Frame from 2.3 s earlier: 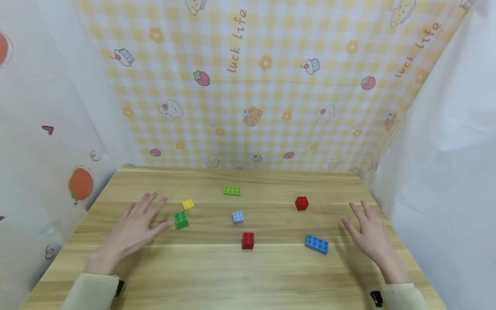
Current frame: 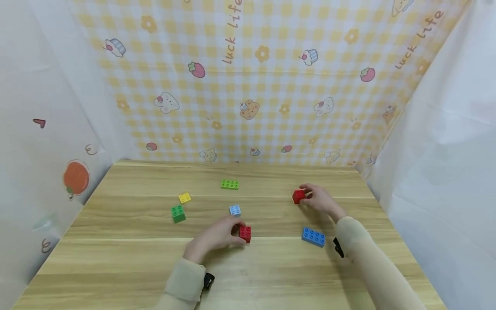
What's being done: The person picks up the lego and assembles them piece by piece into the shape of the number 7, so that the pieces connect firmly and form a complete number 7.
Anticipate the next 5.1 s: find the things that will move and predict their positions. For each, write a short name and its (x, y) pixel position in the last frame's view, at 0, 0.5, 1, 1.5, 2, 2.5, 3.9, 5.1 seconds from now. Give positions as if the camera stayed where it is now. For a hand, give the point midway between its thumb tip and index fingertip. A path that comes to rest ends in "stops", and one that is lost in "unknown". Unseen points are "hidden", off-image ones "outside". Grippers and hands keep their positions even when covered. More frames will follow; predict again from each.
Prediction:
red square lego brick: (298, 196) (297, 196) (293, 193) (286, 191) (281, 197) (277, 202) (250, 224) (246, 226)
right hand: (298, 195) (295, 198) (291, 196) (284, 194) (278, 200) (274, 206) (245, 228) (242, 231)

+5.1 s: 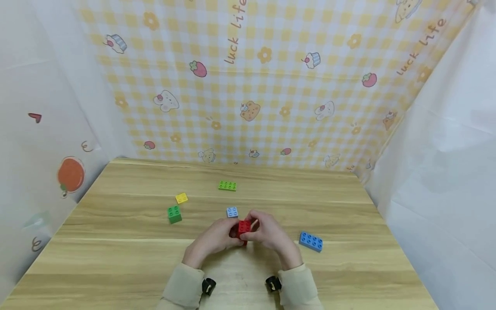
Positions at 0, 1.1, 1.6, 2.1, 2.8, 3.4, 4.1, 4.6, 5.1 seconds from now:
dark green square lego brick: (174, 214) (174, 214) (174, 214) (174, 214) (176, 214) (176, 213) (189, 214) (208, 213) (223, 215)
left hand: (241, 239) (242, 239) (236, 233) (196, 211) (170, 211) (172, 216) (186, 216) (207, 216) (221, 218)

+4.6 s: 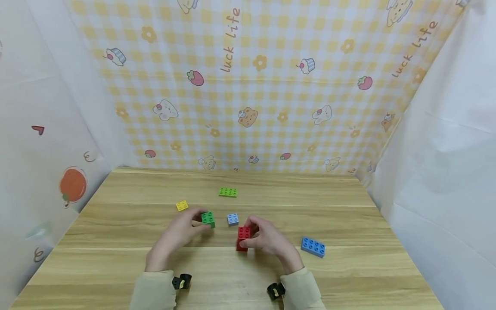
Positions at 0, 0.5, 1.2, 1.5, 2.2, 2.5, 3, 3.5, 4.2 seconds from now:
dark green square lego brick: (208, 220) (222, 220) (236, 224) (240, 226) (246, 227) stops
left hand: (206, 223) (221, 223) (235, 227) (240, 229) (245, 228) stops

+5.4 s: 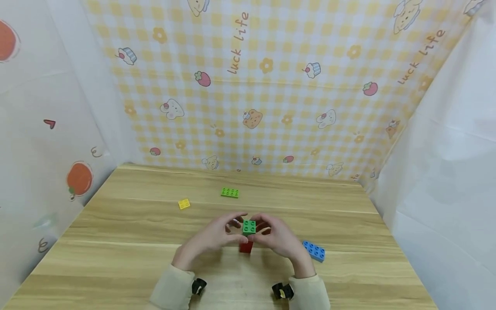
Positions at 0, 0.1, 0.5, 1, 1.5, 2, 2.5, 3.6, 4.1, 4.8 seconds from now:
lime green flat lego plate: (230, 192) (230, 192) (230, 192) (230, 192) (230, 193) (231, 194) (229, 194) (232, 198) (235, 204) (241, 217)
left hand: (244, 227) (240, 222) (226, 199) (224, 194) (226, 193) (227, 195) (225, 196) (228, 202) (231, 208) (236, 222)

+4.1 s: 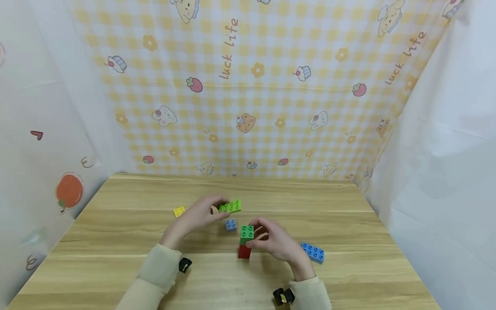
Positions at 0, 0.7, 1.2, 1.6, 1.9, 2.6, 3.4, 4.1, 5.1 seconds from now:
lime green flat lego plate: (230, 207) (236, 220) (241, 227) stops
left hand: (227, 212) (233, 226) (236, 232) (240, 232) (240, 232) (239, 233) (239, 233) (239, 233) (236, 230)

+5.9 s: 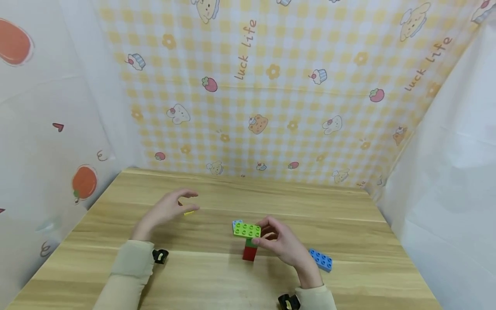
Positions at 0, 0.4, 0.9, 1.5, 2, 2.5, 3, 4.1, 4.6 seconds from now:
small yellow lego piece: (189, 212) (189, 212) (186, 209) (187, 210) (187, 207) (196, 201) (208, 209) (230, 227) (231, 227)
left hand: (193, 202) (182, 208) (186, 211) (185, 213) (187, 209) (195, 202) (206, 213) (229, 231) (230, 232)

